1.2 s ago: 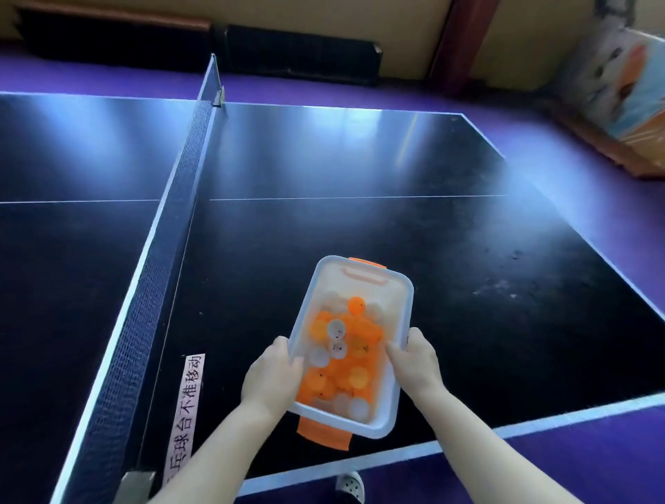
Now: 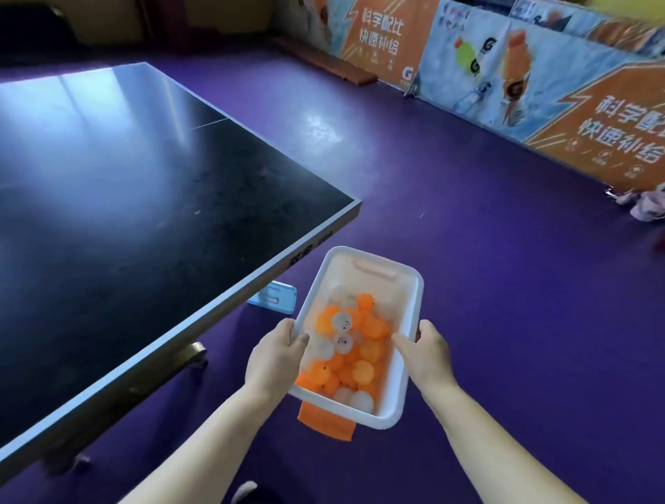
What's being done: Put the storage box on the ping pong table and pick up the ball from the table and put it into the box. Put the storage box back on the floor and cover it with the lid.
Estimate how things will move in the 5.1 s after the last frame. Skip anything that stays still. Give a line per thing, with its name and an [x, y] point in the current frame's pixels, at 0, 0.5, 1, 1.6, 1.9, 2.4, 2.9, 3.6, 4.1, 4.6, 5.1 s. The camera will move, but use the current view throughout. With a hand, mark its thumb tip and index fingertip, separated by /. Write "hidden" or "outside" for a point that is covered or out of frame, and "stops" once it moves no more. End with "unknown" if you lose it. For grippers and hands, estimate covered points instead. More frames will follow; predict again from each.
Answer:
translucent storage box with orange latches: [353, 338] [367, 229] [297, 182] [307, 247] [347, 291] [325, 345] [299, 360] stops
blue lid with orange handle: [272, 297] [272, 297] [272, 297] [272, 297] [272, 297] [272, 297] [272, 297] [272, 297] [277, 295] [269, 342] [293, 365]
left hand: [301, 331]/[299, 344] [330, 220]/[331, 227] [266, 184]/[271, 184] [308, 268]/[307, 270] [356, 315]/[354, 315] [343, 369]/[336, 384] [316, 388]/[307, 396] [314, 370]/[306, 374] [308, 358]/[301, 358] [309, 379]/[305, 384] [317, 387]/[315, 393]
right hand: [397, 337]/[410, 344] [396, 230]/[405, 236] [316, 176]/[323, 182] [302, 228]/[306, 225] [338, 272]/[340, 266] [327, 330]/[327, 328] [306, 352]/[306, 349] [294, 304]/[293, 307] [285, 291]/[285, 295] [289, 321]/[287, 321] [298, 334]/[295, 337]

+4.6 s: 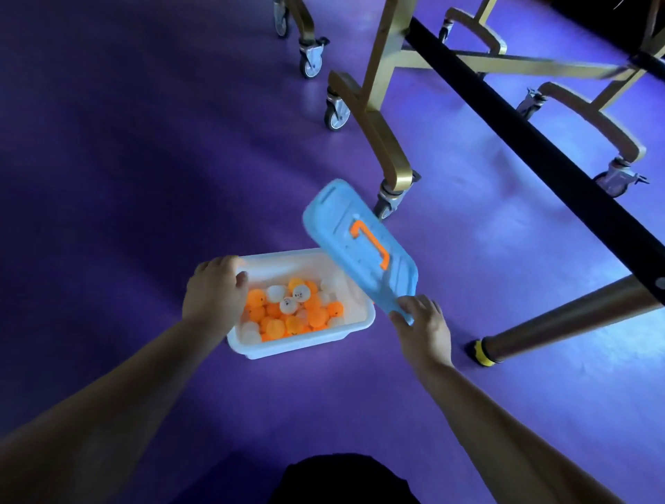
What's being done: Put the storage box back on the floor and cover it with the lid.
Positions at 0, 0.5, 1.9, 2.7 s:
translucent storage box with orange latches: [298, 303] [294, 307] [297, 300] [344, 298]
blue lid with orange handle: [363, 249] [297, 293] [297, 293] [346, 288]
left hand: [236, 273]/[236, 267] [215, 298]/[210, 298] [224, 298]/[226, 277] [293, 297]/[277, 301]
right hand: [395, 313]/[397, 310] [356, 331]/[351, 320] [356, 295]/[363, 289] [333, 317]/[342, 321]

